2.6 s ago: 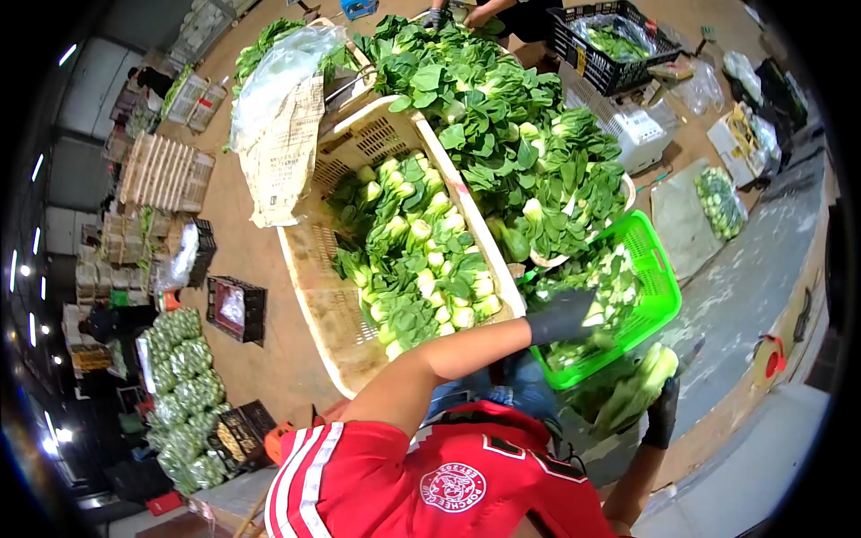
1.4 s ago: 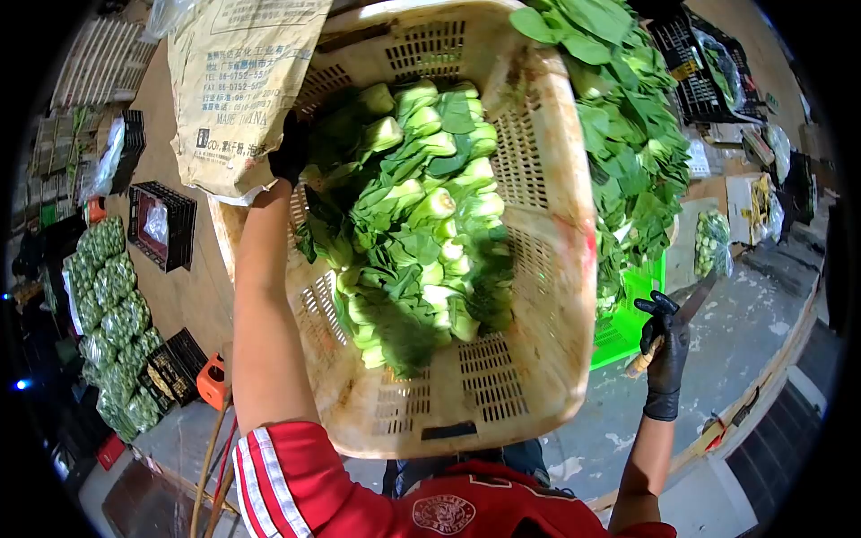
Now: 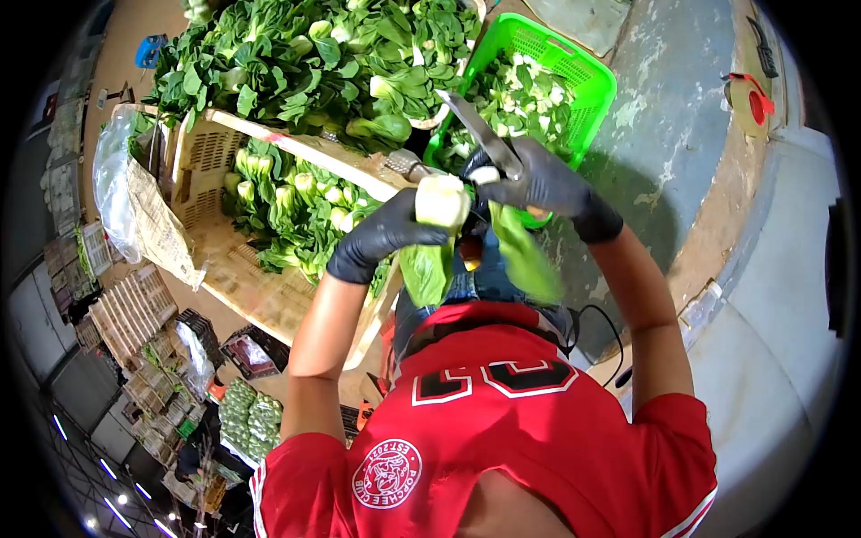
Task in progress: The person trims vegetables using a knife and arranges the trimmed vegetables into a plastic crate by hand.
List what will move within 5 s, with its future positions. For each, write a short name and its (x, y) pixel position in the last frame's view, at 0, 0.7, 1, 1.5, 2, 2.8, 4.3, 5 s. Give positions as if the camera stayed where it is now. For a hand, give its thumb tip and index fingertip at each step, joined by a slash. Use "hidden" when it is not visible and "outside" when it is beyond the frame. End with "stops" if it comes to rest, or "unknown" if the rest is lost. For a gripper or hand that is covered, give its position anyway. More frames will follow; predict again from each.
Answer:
knife with wooden handle: (492, 145) (400, 123) (390, 131) (428, 114) (402, 133) (397, 140) (320, 223) (572, 154)
bok choy head: (435, 231) (395, 195) (358, 189) (303, 179) (280, 170) hidden hidden hidden
bok choy head: hidden hidden hidden hidden hidden hidden (297, 215) (545, 196)
left hand: (450, 237)/(464, 203) (357, 165)/(392, 160) (304, 170)/(340, 154) (269, 185)/(294, 155) (241, 188)/(261, 154) (294, 471)/(322, 467) (316, 233)/(282, 198) (550, 190)/(548, 162)
right hand: (480, 202)/(480, 165) (386, 168)/(393, 148) (390, 187)/(400, 173) (413, 172)/(412, 148) (402, 177)/(406, 176) (398, 169)/(409, 173) (335, 207)/(339, 201) (544, 199)/(555, 144)

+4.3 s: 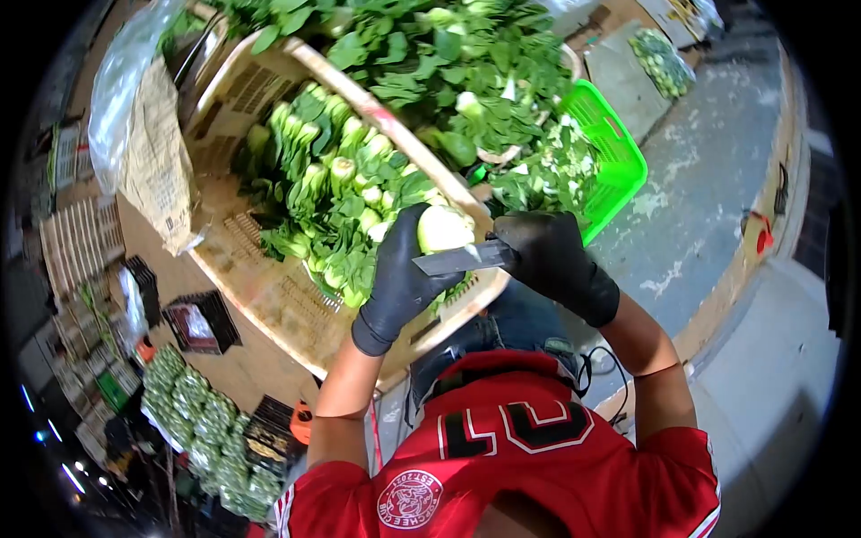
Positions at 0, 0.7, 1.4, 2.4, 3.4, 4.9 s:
knife with wooden handle: (468, 257) (673, 267) (649, 208) (497, 121) (545, 226) outside
bok choy head: (445, 238) (650, 294) (649, 278) hidden hidden hidden
left hand: (463, 267)/(432, 208) (662, 294)/(655, 267) (568, 213)/(564, 203) (269, 201)/(263, 202) (536, 279)/(494, 202) (293, 261)/(270, 256)
right hand: (499, 248)/(505, 243) (651, 297)/(664, 256) (650, 240)/(627, 229) (483, 127)/(478, 124) (517, 276)/(514, 206) outside

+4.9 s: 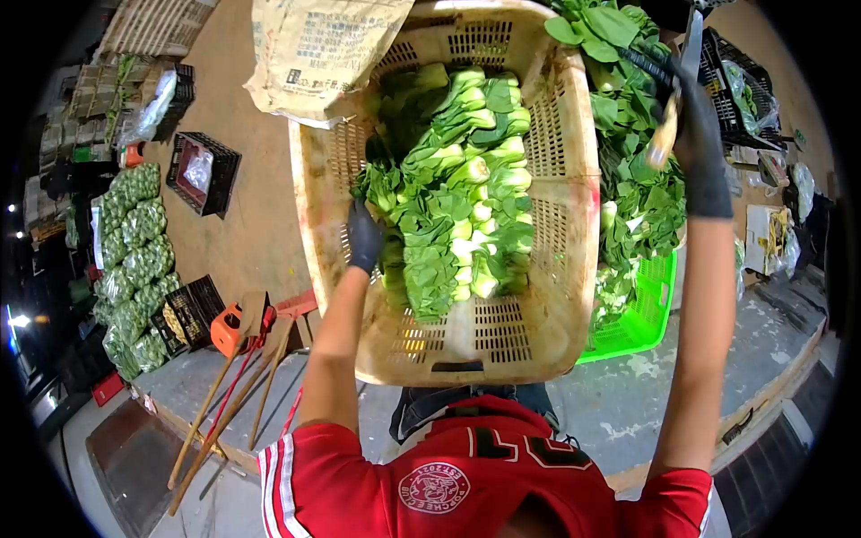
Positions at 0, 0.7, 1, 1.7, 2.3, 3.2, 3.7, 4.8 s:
knife with wooden handle: (681, 83) (554, 310) (649, 386) (655, 397) (638, 358) (611, 334) (624, 402) (666, 376)
bok choy head: (378, 192) (452, 260) (620, 384) (615, 417) hidden hidden hidden hidden
bok choy head: hidden hidden hidden hidden hidden (501, 240) (632, 404) (621, 392)
left hand: (381, 216)/(362, 194) (431, 279)/(423, 239) (571, 406)/(582, 338) (621, 427)/(636, 386) outside (506, 263)/(497, 213) (619, 416)/(646, 388) (633, 403)/(641, 363)
right hand: (685, 82)/(665, 64) (527, 333)/(534, 297) (614, 405)/(646, 364) (640, 411)/(649, 403) (627, 362)/(630, 362) (593, 352)/(597, 353) (625, 405)/(629, 408) (638, 392)/(653, 368)

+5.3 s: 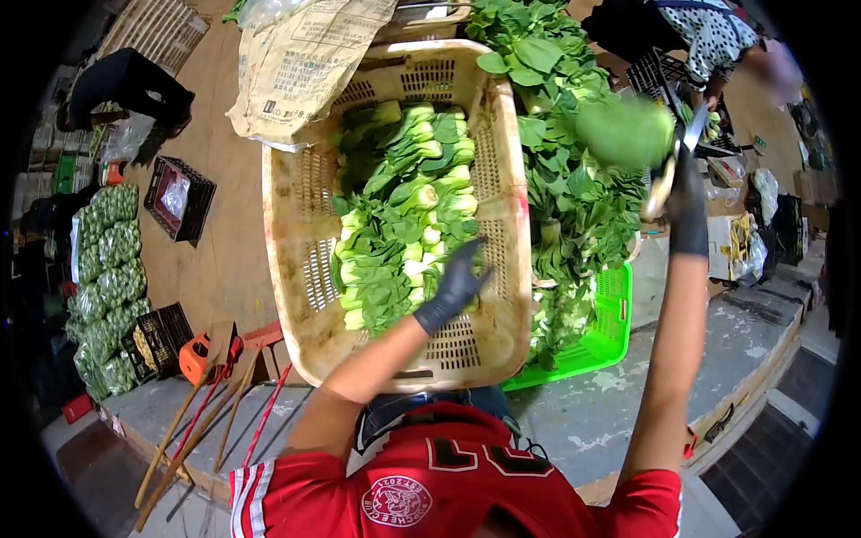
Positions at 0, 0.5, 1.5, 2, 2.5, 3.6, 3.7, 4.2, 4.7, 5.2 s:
knife with wooden handle: (683, 151) (598, 259) (577, 331) (582, 334) (613, 354) (612, 390) (614, 375) (591, 394) (539, 395) (543, 389)
bok choy head: hidden (419, 126) (442, 231) (539, 370) (556, 389) (554, 345) (548, 292) hidden hidden hidden
bok choy head: hidden hidden hidden hidden hidden hidden hidden hidden (420, 117) (432, 184)
left hand: (493, 266)/(485, 238) (429, 155)/(434, 138) (430, 208)/(448, 202) (554, 358)/(559, 344) (581, 388)/(583, 367) (564, 315)/(570, 323) (564, 257)/(569, 257) (465, 143)/(454, 124) (423, 140)/(423, 129) (430, 182)/(423, 145)
right hand: (681, 146)/(666, 135) (582, 266)/(577, 269) (551, 342)/(549, 331) (565, 358)/(574, 334) (595, 368)/(607, 355) (588, 413)/(590, 404) (584, 397)/(588, 393) (578, 400)/(577, 405) (523, 394)/(516, 399) (526, 390)/(520, 401)

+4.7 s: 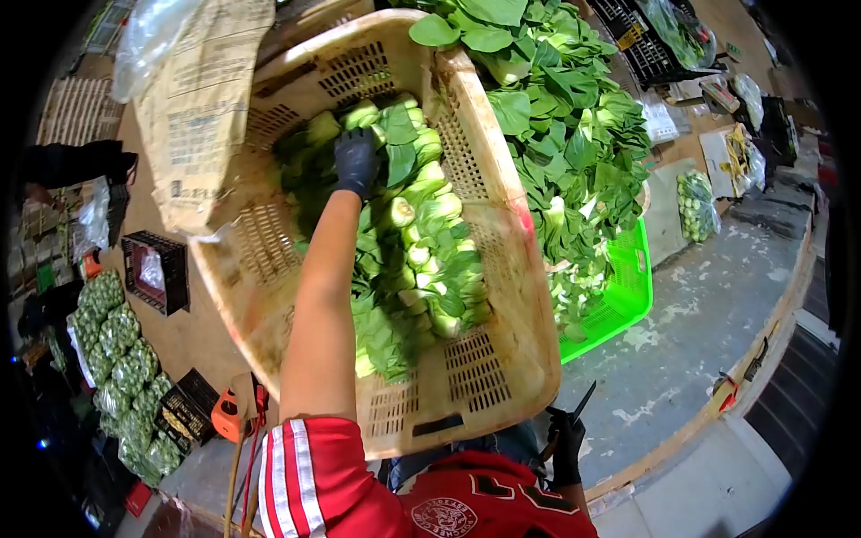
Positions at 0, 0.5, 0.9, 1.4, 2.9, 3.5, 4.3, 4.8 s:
knife with wooden handle: (579, 409) (582, 405) (606, 433) (669, 423) (642, 349) (601, 359) (629, 387) (688, 408)
bok choy head: (361, 124) (396, 237) (605, 418) (647, 446) hidden hidden hidden hidden
bok choy head: hidden hidden hidden hidden hidden (342, 159) (625, 445) (651, 442)
left hand: (373, 151)/(369, 137) (393, 237)/(368, 183) (597, 439)/(610, 404) (644, 461)/(665, 418) (326, 84)/(320, 78) (348, 165)/(338, 146) (618, 456)/(640, 423) (663, 382)/(654, 371)
right hand: (562, 412)/(555, 419) (564, 412)/(560, 423) (625, 432)/(632, 430) (648, 441)/(660, 416) (632, 345)/(640, 334) (593, 360)/(590, 368) (623, 398)/(622, 398) (675, 427)/(666, 409)

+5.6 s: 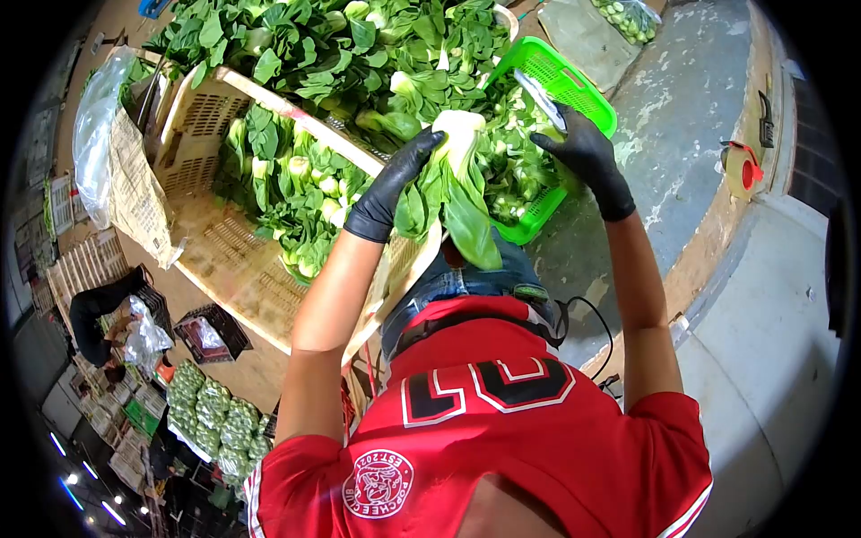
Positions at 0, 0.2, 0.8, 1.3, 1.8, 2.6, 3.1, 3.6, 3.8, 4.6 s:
knife with wooden handle: (543, 105) (522, 120) (550, 118) (561, 161) (557, 192) (519, 155) (587, 154) (541, 165) (529, 190) (502, 200)
bok choy head: (451, 182) (462, 189) (490, 220) (498, 231) (521, 226) (499, 228) (416, 187) hidden hidden hidden
left hand: (439, 135)/(459, 134) (451, 137)/(472, 142) (512, 195)/(507, 167) (523, 230)/(513, 185) (539, 243)/(529, 188) (516, 189)/(518, 177) (404, 145)/(421, 140) (164, 144)/(166, 140) (226, 159)/(214, 153) (238, 167)/(212, 153)
right hand: (538, 135)/(553, 110) (502, 163)/(510, 122) (533, 166)/(551, 129) (558, 172)/(572, 173) (551, 197)/(561, 197) (515, 196)/(518, 166) (575, 169)/(585, 152) (540, 189)/(550, 195) (523, 203)/(527, 212) (489, 204)/(493, 212)

